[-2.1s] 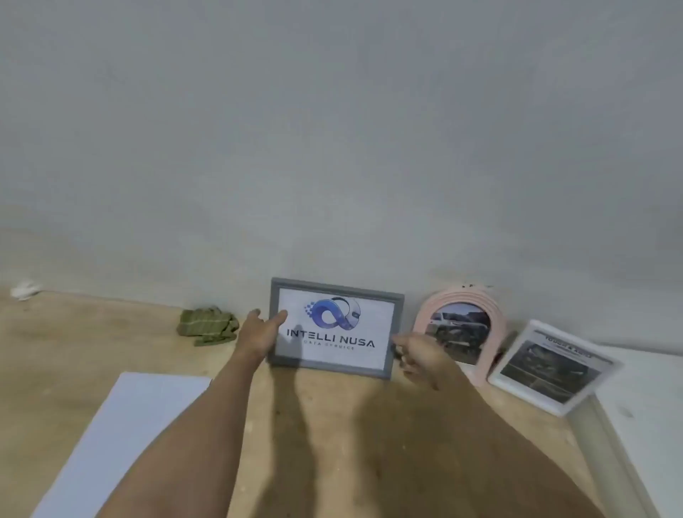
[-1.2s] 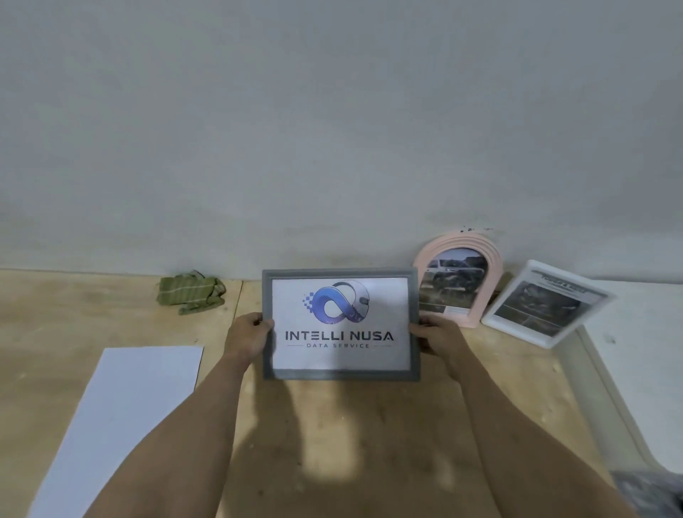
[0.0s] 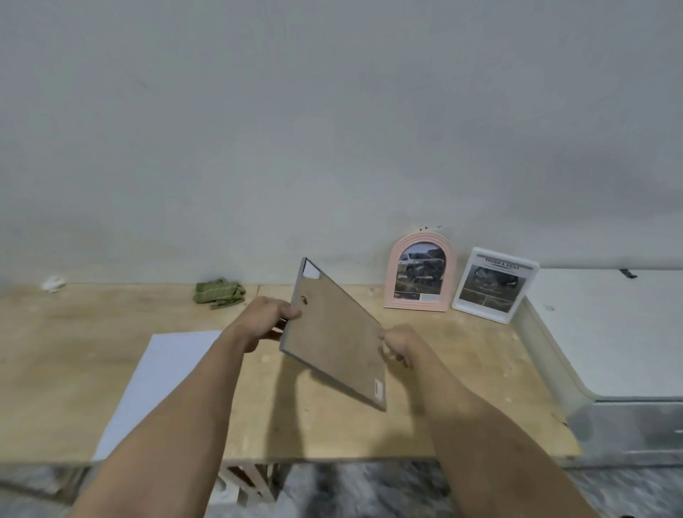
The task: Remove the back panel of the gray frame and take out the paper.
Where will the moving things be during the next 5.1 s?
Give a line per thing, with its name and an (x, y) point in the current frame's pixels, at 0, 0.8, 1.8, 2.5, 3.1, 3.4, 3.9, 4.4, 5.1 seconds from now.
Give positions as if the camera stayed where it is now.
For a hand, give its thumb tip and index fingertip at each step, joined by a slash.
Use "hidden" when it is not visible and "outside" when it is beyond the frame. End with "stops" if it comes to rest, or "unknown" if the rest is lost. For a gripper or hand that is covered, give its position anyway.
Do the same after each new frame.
gray picture frame: (333, 332) (304, 393) (305, 400) (308, 402) stops
brown back panel: (336, 334) (308, 396) (307, 404) (308, 405) (317, 386) (384, 367) (467, 384) (476, 403) (464, 400)
white paper with logo print: hidden (260, 348) (264, 357) (282, 389) (299, 419) stops
left hand: (297, 316)/(301, 320) (239, 399)/(243, 394) (282, 372)/(269, 371) (268, 351)/(258, 365) (270, 330)/(271, 355) (310, 361)/(315, 363) (398, 388)/(396, 383) (403, 387)/(411, 389) (265, 396)/(261, 396)
right hand: (377, 332)/(380, 344) (379, 401)/(376, 408) (349, 451)/(377, 399) (352, 451)/(377, 401) (388, 381)/(382, 385) (452, 374)/(445, 372) (538, 396)/(535, 398) (543, 405)/(536, 407) (372, 391)/(376, 391)

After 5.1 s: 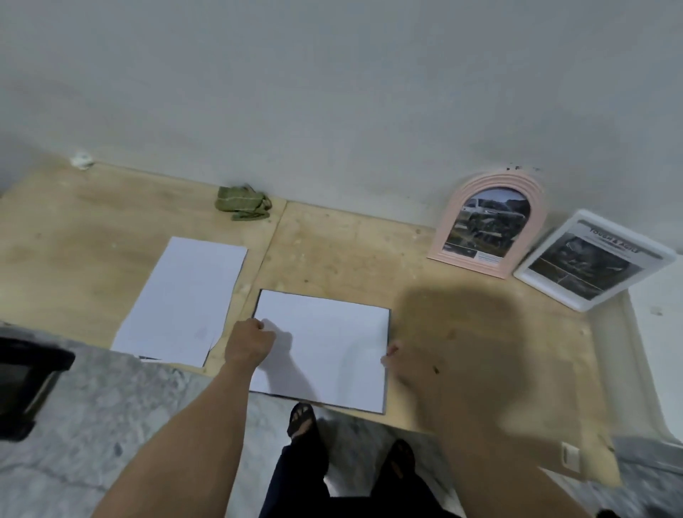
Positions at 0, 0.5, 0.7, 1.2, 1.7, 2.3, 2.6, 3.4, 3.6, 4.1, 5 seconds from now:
white paper with logo print: (321, 349) (312, 346) (312, 347) (316, 341) (264, 305) (110, 274) (94, 275) (89, 278) stops
paper with dark logo print: (184, 300) (184, 300) (184, 300) (184, 300) (184, 300) (184, 300) (184, 300) (180, 308) (178, 308) (171, 303) (39, 330)
left hand: (269, 335)/(266, 333) (262, 320)/(258, 326) (266, 316)/(262, 325) (269, 317)/(253, 318) (182, 332)/(182, 329) (44, 319)/(40, 319) (34, 320)/(28, 324) (127, 348)/(118, 360) (124, 349)/(109, 360) (106, 336)/(117, 330) outside
right hand: (386, 357)/(391, 361) (368, 353)/(373, 354) (366, 351)/(372, 356) (370, 341)/(378, 335) (314, 286)/(315, 287) (137, 226)/(130, 224) (110, 221)/(116, 219) (203, 256)/(211, 248) (206, 260)/(219, 252) (203, 256)/(220, 247) (149, 281)/(159, 288)

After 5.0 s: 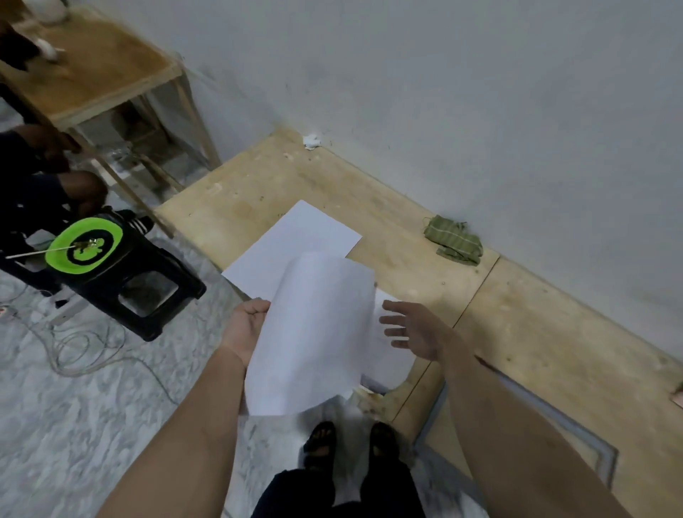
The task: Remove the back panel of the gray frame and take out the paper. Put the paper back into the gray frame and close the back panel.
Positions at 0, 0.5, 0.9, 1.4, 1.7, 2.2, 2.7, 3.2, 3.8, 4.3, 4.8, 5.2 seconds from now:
brown back panel: outside outside outside outside outside outside outside outside outside outside outside (540, 443)
paper with dark logo print: (313, 333) (354, 363) (505, 445) (547, 470) (551, 465) (555, 463) (542, 459) (582, 478) outside stops
left hand: (280, 310)/(274, 306) (292, 322)/(310, 320) (438, 370)/(436, 371) (451, 387)/(453, 372) (451, 386)/(455, 373) (463, 374)/(470, 366) (466, 378)/(465, 362) (471, 391)/(466, 379) outside outside outside (479, 397)/(485, 396)
right hand: (382, 305)/(380, 312) (419, 348)/(410, 346) (572, 488)/(566, 481) (605, 508)/(607, 499) (609, 503)/(610, 485) (609, 502)/(604, 491) (594, 492)/(591, 485) (610, 499)/(606, 486) outside outside outside outside

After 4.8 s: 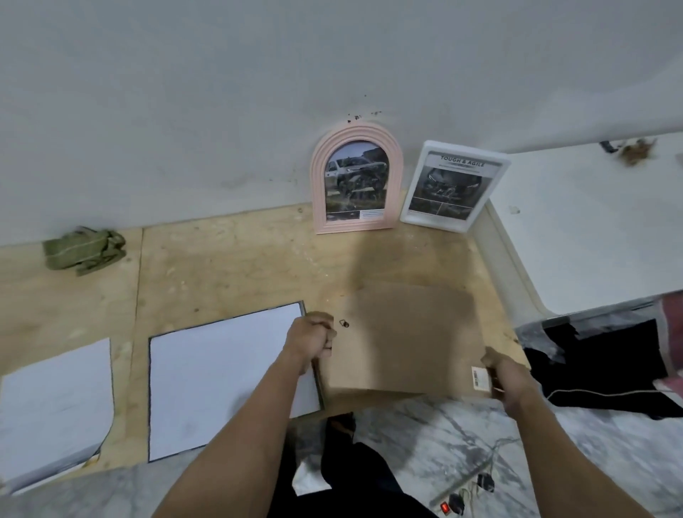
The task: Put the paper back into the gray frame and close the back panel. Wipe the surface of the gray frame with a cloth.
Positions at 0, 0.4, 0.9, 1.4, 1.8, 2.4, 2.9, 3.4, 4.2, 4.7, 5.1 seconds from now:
gray picture frame: (232, 378) (232, 378) (232, 378) (236, 374) (236, 367) (233, 355) (233, 356) (237, 354) (174, 254) (39, 285) (56, 322)
brown back panel: (403, 340) (245, 349) (232, 385) (233, 375) (233, 369) (230, 357) (229, 358) (233, 355) (166, 259) hidden hidden
paper with dark logo print: (232, 378) (232, 378) (232, 378) (110, 359) (110, 356) (106, 344) (108, 343) (115, 336) (3, 338) outside outside
left hand: (323, 340)/(334, 332) (154, 375)/(157, 369) (135, 416)/(141, 407) (145, 419)/(147, 395) (142, 407)/(148, 399) (160, 414)/(160, 382) (159, 413)/(156, 382) (154, 406)/(160, 384) (99, 278)/(114, 277) outside outside
right hand: (483, 360)/(479, 359) (329, 351)/(326, 351) (314, 390)/(308, 395) (303, 380)/(301, 373) (301, 382)/(293, 372) (285, 386)/(290, 363) (263, 404)/(298, 364) (292, 368)/(296, 361) (199, 247)/(204, 271) outside/(25, 341) (113, 259)/(148, 269)

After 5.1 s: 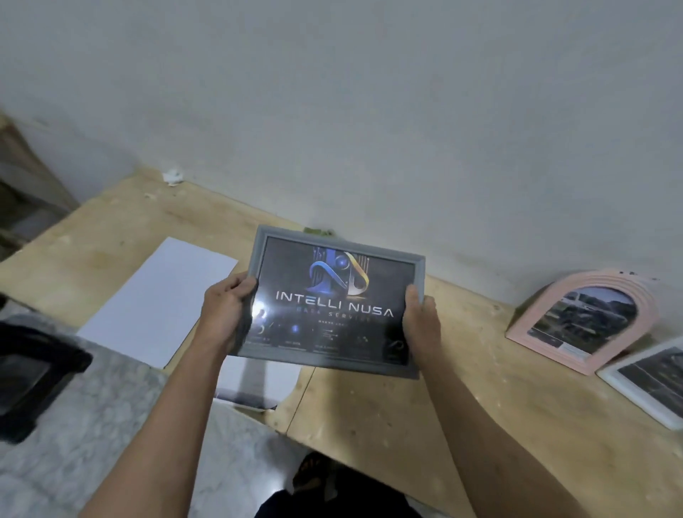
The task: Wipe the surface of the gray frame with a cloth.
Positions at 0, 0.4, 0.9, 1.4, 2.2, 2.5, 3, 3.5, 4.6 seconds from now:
gray picture frame: (331, 301) (289, 308) (279, 342) (296, 342) (304, 348) (304, 347) (308, 352) (310, 351) (317, 341)
paper with dark logo print: (331, 302) (290, 307) (279, 342) (296, 342) (304, 348) (304, 347) (308, 352) (310, 351) (317, 341)
green checked cloth: (318, 232) (318, 232) (314, 240) (350, 279) (340, 301) (334, 360) (319, 301) (338, 392) (274, 386)
left hand: (256, 283)/(257, 292) (220, 299)/(226, 308) (216, 337)/(221, 344) (236, 325)/(239, 330) (244, 328)/(245, 337) (243, 330)/(244, 338) (247, 334)/(248, 343) (248, 335)/(249, 344) (254, 322)/(258, 331)
right hand: (409, 286)/(409, 301) (360, 249)/(356, 272) (331, 243)/(324, 243) (358, 288)/(350, 273) (357, 315)/(341, 293) (349, 381)/(321, 359) (338, 315)/(320, 293) (334, 383)/(322, 369) (285, 390)/(257, 382)

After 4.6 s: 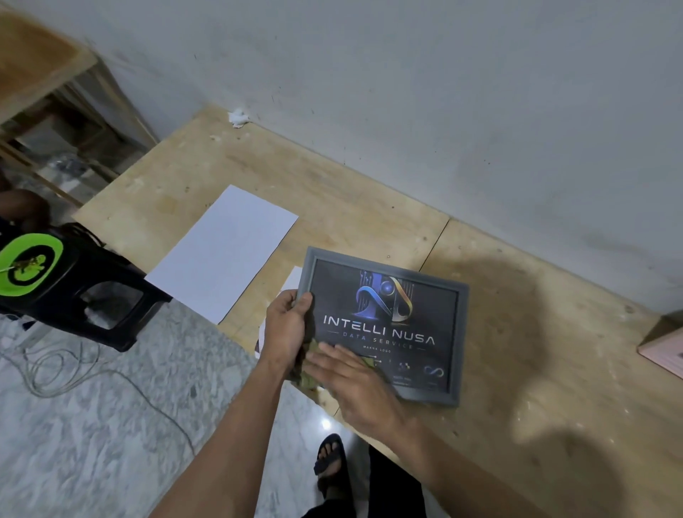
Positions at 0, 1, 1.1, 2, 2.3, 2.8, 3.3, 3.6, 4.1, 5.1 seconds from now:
gray picture frame: (380, 326) (372, 296) (368, 299) (372, 306) (373, 309) (365, 309) (374, 316) (365, 315) stops
paper with dark logo print: (380, 326) (372, 296) (368, 299) (372, 306) (367, 313) (365, 309) (369, 321) stops
green checked cloth: (326, 368) (380, 357) (413, 351) (332, 342) (349, 276) (335, 343) (324, 260) (323, 309) (344, 367) (449, 350)
left hand: (309, 293)/(312, 304) (301, 267)/(306, 274) (298, 270)/(303, 278) (296, 277)/(304, 288) (295, 274)/(305, 283) (283, 280)/(295, 289) (286, 274)/(305, 299) (287, 271)/(313, 280) (296, 287)/(304, 286) (305, 286)/(308, 279)
right hand: (337, 375)/(307, 362) (378, 371)/(359, 364) (410, 365)/(396, 351) (325, 352)/(308, 350) (369, 269)/(350, 260) (319, 363)/(303, 366) (318, 248)/(323, 227) (308, 330)/(290, 298) (362, 381)/(325, 378) (454, 372)/(433, 347)

